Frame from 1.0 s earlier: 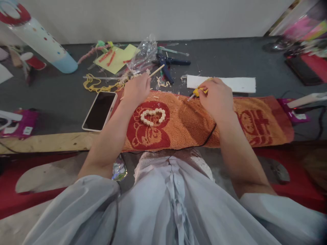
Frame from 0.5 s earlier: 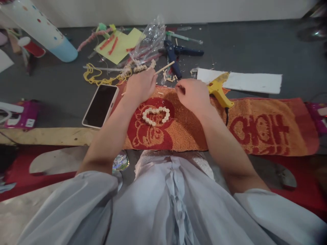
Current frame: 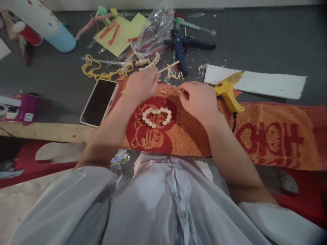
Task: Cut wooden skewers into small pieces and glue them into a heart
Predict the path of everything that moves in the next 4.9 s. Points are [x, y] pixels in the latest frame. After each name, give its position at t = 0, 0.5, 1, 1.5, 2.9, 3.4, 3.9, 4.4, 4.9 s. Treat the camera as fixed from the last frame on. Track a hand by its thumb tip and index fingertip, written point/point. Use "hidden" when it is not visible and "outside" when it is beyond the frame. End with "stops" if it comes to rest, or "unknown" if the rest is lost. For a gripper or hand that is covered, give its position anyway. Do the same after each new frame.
wooden skewer: [160, 71] [161, 72] [161, 72] [161, 73] [163, 74] [160, 60] [150, 58] [149, 63] [154, 67]
dark blue cutting pliers: [184, 46] [184, 46] [184, 46] [184, 46] [184, 46] [184, 46] [184, 46] [184, 46] [177, 49]
left hand: [159, 76]/[157, 78] [159, 77]/[158, 79] [159, 77]/[157, 79] [160, 77]/[157, 79] [160, 78]/[157, 82] [154, 68]/[152, 68] [143, 69]/[144, 67] [143, 74]/[146, 71] [147, 78]/[149, 77]
right hand: [181, 91]/[178, 92] [181, 93]/[178, 94] [180, 94]/[176, 96] [180, 94]/[176, 95] [191, 85]/[186, 89] [193, 88]/[189, 92] [195, 82]/[193, 86] [177, 73]/[186, 47] [176, 68]/[188, 41]

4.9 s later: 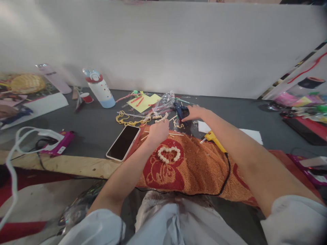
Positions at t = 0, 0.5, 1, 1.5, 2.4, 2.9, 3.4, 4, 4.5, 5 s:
wooden skewer: [169, 120] [170, 121] [170, 121] [170, 120] [167, 116] [167, 115] [167, 116] [167, 117] [168, 116] [162, 112]
dark blue cutting pliers: [181, 112] [181, 112] [181, 112] [183, 111] [196, 117] [188, 126] [188, 125] [189, 125] [188, 125] [190, 120]
left hand: [165, 126]/[165, 125] [165, 127]/[165, 126] [165, 127]/[166, 126] [165, 127]/[165, 126] [165, 120]/[164, 121] [164, 121]/[164, 112] [164, 121]/[166, 115] [164, 120]/[164, 117] [166, 120]/[166, 117] [174, 121]/[171, 124]
right hand: [181, 121]/[187, 107] [182, 122]/[185, 109] [182, 122]/[186, 109] [186, 115]/[191, 115] [199, 127]/[191, 124] [187, 140]/[182, 130] [188, 142]/[182, 132] [188, 141]/[181, 131] [188, 141]/[181, 130] [188, 136]/[181, 125]

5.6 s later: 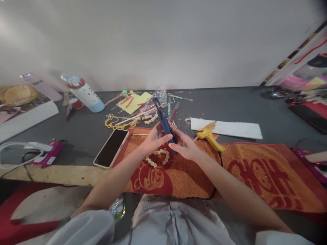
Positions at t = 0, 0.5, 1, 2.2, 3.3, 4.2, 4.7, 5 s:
wooden skewer: [139, 115] [136, 121] [139, 123] [152, 121] [154, 120] [155, 120] stops
dark blue cutting pliers: [165, 123] [163, 122] [165, 124] [167, 126] [169, 126] stops
left hand: [173, 135]/[171, 125] [174, 135]/[171, 126] [175, 138]/[172, 128] [150, 123]/[152, 122] [152, 125]/[156, 123] [154, 124]/[157, 120] stops
right hand: [168, 143]/[164, 127] [167, 142]/[164, 134] [169, 142]/[166, 131] [171, 142]/[172, 136] [174, 143]/[173, 136] stops

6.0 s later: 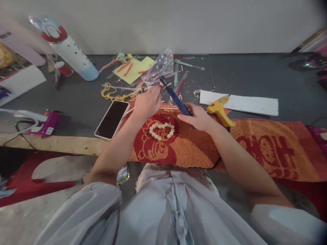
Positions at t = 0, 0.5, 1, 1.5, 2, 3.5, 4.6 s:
wooden skewer: [162, 90] [162, 90] [162, 91] [160, 91] [161, 91] [137, 91] [157, 86]
dark blue cutting pliers: [175, 98] [175, 98] [174, 98] [174, 99] [174, 99] [171, 92] [175, 96]
left hand: [160, 94]/[160, 92] [159, 94]/[160, 94] [159, 95]/[160, 93] [158, 95]/[160, 93] [157, 95]/[159, 97] [182, 101]/[175, 95] [157, 91]/[158, 87]
right hand: [177, 116]/[180, 112] [177, 116]/[179, 111] [177, 116]/[179, 111] [177, 116]/[178, 111] [176, 115]/[178, 112] [173, 114]/[169, 103] [175, 111]/[177, 111]

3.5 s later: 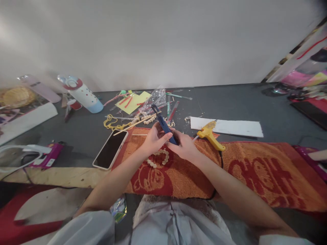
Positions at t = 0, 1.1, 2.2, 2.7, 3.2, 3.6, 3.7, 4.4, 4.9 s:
wooden skewer: [135, 125] [152, 118] [154, 121] stops
dark blue cutting pliers: [163, 124] [168, 125] stops
left hand: [172, 133]/[167, 125] [153, 122]/[153, 119] [155, 125]/[152, 132] [153, 125]/[158, 127] [153, 125]/[156, 123] [152, 127]/[154, 129] [152, 127]/[154, 130] [152, 128]/[152, 132] [153, 124]/[155, 124]
right hand: [167, 142]/[164, 132] [169, 140]/[171, 138] [176, 143]/[174, 135] [175, 143]/[174, 134] [174, 142]/[174, 135] [174, 142]/[174, 135] [174, 142]/[174, 135] [174, 143]/[174, 137] [172, 142]/[174, 138]

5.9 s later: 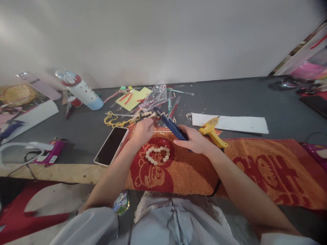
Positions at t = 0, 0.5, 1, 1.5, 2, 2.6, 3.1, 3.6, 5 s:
left hand: [151, 125]/[155, 128] [150, 125]/[152, 129] [152, 124]/[152, 128] [152, 122]/[151, 128] [159, 120]/[153, 129] [160, 120]/[155, 129] [152, 125]/[155, 128] [161, 118]/[155, 128] [152, 123]/[150, 129]

